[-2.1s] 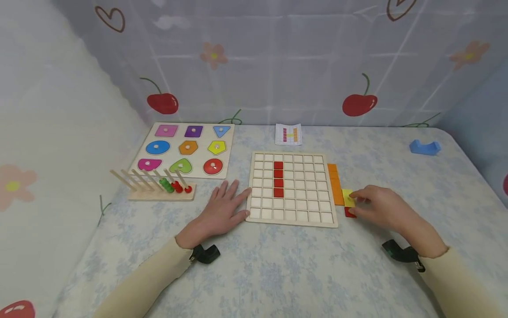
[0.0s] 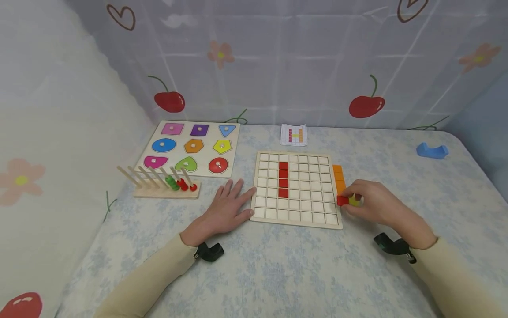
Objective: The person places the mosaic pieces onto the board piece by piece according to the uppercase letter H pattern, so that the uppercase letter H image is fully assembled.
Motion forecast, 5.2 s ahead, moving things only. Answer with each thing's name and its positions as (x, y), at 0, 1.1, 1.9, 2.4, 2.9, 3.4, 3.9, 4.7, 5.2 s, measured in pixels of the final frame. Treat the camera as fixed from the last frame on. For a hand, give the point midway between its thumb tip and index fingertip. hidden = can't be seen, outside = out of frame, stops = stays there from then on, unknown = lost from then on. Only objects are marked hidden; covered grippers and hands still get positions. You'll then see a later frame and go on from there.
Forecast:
red square mosaic tile: (343, 201) (284, 202) stops
right hand: (345, 205) (287, 205) (285, 206) (285, 206) (285, 206) (303, 197) (346, 195) (358, 195) (358, 194)

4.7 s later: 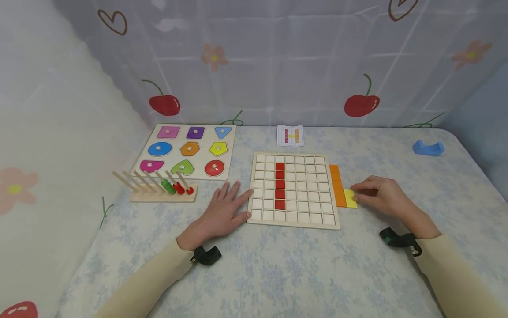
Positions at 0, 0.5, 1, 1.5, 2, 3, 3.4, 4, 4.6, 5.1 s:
yellow square mosaic tile: (348, 193) (349, 192) (349, 193) (349, 191) (349, 188) (351, 188) (343, 187) (318, 183) (298, 178) (291, 183)
right hand: (355, 194) (355, 193) (354, 194) (349, 191) (348, 191) (351, 191) (343, 190) (318, 186) (298, 181) (292, 185)

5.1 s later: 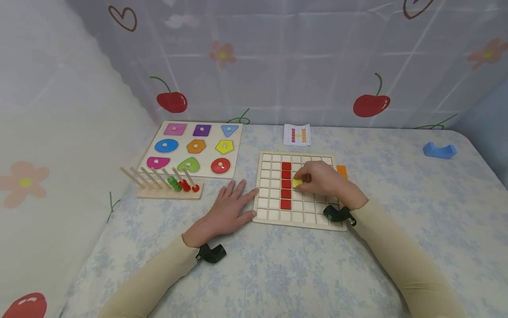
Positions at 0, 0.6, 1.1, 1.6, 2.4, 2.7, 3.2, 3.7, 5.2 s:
right hand: (298, 185) (298, 187) (298, 187) (319, 188) (358, 203) (357, 204) (357, 206) (358, 207) (360, 203)

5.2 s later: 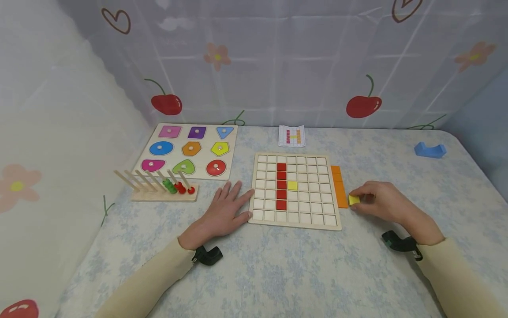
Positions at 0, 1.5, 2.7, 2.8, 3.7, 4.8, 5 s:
yellow square mosaic tile: (354, 200) (305, 181) (303, 184) stops
right hand: (354, 202) (305, 184) (303, 187) (303, 187) (303, 187) (305, 184) (312, 180)

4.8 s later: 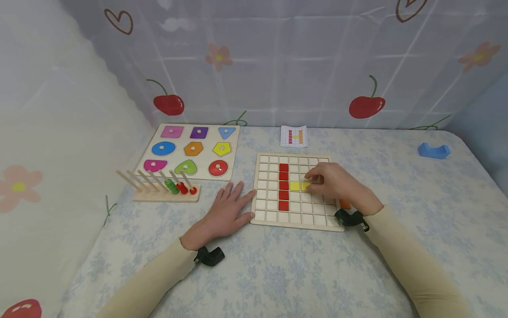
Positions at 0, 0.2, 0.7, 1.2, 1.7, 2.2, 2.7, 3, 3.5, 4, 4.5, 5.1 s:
right hand: (308, 185) (314, 181) (334, 170) (339, 168) (339, 169) (338, 168) (338, 169) (339, 169) (339, 170) (340, 169) stops

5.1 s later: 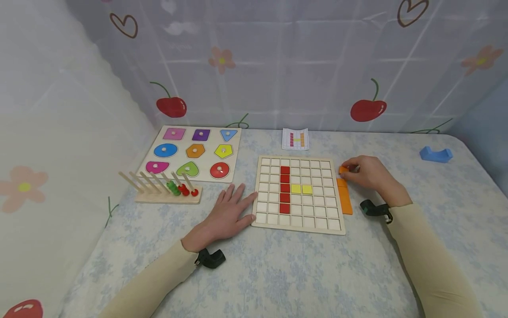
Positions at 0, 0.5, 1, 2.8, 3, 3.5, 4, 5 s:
orange square mosaic tile: (344, 170) (339, 168) (324, 168) (316, 170) stops
right hand: (345, 171) (339, 171) (324, 170) (317, 172) stops

